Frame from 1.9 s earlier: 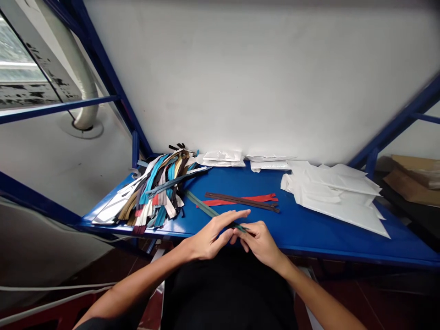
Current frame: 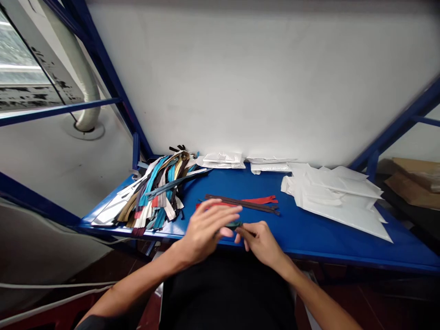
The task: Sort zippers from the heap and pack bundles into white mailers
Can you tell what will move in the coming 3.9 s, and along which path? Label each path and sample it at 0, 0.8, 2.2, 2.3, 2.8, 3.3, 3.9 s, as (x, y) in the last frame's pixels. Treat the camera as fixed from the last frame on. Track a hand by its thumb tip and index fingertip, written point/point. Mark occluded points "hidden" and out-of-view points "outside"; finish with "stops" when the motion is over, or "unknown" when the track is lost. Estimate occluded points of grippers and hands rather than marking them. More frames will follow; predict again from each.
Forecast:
dark green zipper: (221, 223) (241, 201) stops
gray-blue zipper: (177, 182) (178, 180) (247, 210) (248, 207) (251, 207) (250, 212) (224, 236)
left hand: (227, 231)/(239, 214) (177, 179)/(176, 182) (237, 210)/(242, 201) (240, 222)/(239, 197) (240, 241)/(247, 210) (229, 225)/(238, 220) (238, 243)/(247, 217)
right hand: (238, 223)/(240, 242) (273, 207)/(281, 212) (225, 238)/(230, 244) (231, 232)/(237, 241) (233, 228)/(238, 239) (247, 217)/(247, 232) (230, 236)/(228, 248)

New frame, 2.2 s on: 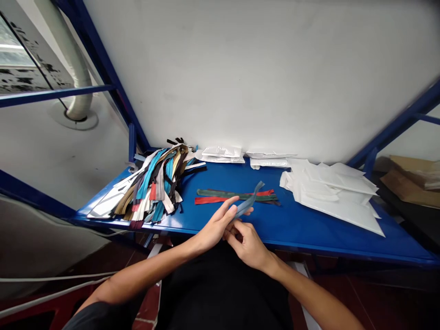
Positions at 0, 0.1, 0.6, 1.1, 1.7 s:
gray-blue zipper: (245, 204) (247, 202) (250, 202) (249, 206) (222, 230)
left hand: (236, 205)/(241, 196) (240, 216)/(238, 192) (238, 235)/(246, 205) (227, 219)/(236, 214) (237, 237)/(246, 212)
right hand: (224, 232)/(228, 238) (230, 226)/(236, 235) (232, 223)/(237, 233) (246, 212)/(245, 226) (229, 230)/(227, 241)

